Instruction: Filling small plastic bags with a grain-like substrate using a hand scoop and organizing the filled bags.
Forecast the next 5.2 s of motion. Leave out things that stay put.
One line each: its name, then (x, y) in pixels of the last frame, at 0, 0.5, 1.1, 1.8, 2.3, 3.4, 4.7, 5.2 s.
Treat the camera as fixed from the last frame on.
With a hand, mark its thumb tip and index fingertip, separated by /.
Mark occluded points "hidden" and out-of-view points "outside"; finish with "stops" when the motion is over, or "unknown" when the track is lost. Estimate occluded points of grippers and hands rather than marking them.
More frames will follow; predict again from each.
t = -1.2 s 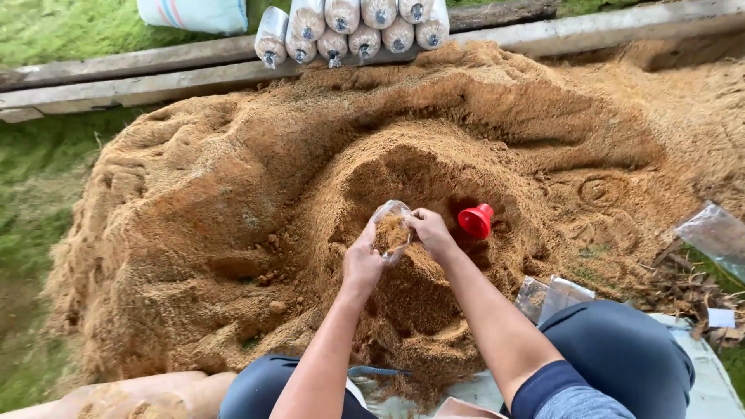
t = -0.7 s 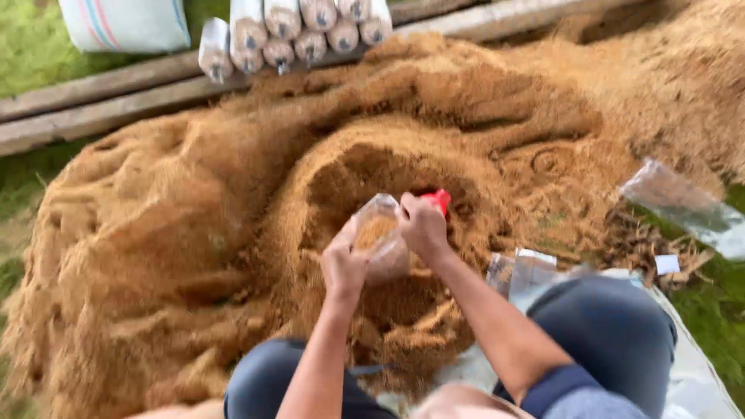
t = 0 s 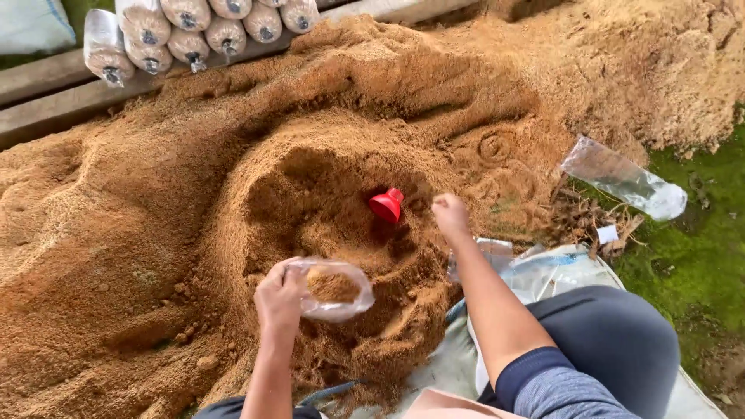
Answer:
clear plastic bag partly filled with substrate: (331, 289) (312, 285) (307, 265) (317, 280) (316, 273) (350, 284) (387, 276) (393, 279)
red plastic funnel-shaped scoop: (387, 205) (386, 203) (347, 123) (404, 146) (427, 182) (419, 228) stops
left hand: (292, 265)/(300, 263) (279, 277)/(280, 266) (285, 281)/(272, 256) (291, 292)/(290, 276) (297, 284)/(281, 256) (319, 302)/(315, 266) (361, 287)/(364, 257) (375, 274)/(377, 274)
right hand: (430, 209)/(430, 201) (390, 222)/(394, 197) (356, 142)/(352, 119) (414, 160)/(412, 155) (429, 193)/(433, 176) (361, 243)/(368, 243) (372, 269)/(357, 272) (396, 261)/(402, 255)

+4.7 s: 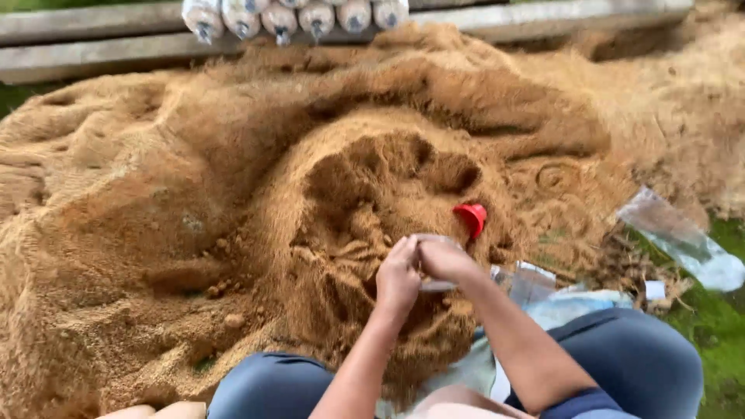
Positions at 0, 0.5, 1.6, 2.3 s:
clear plastic bag partly filled with substrate: (433, 268) (432, 274) (449, 277) (448, 272)
left hand: (407, 273)/(414, 245) (416, 265)/(416, 266) (419, 261)/(420, 264) (424, 263)/(424, 271)
right hand: (420, 258)/(403, 258) (439, 257)/(444, 254) (455, 246)/(455, 244) (467, 245)/(468, 244)

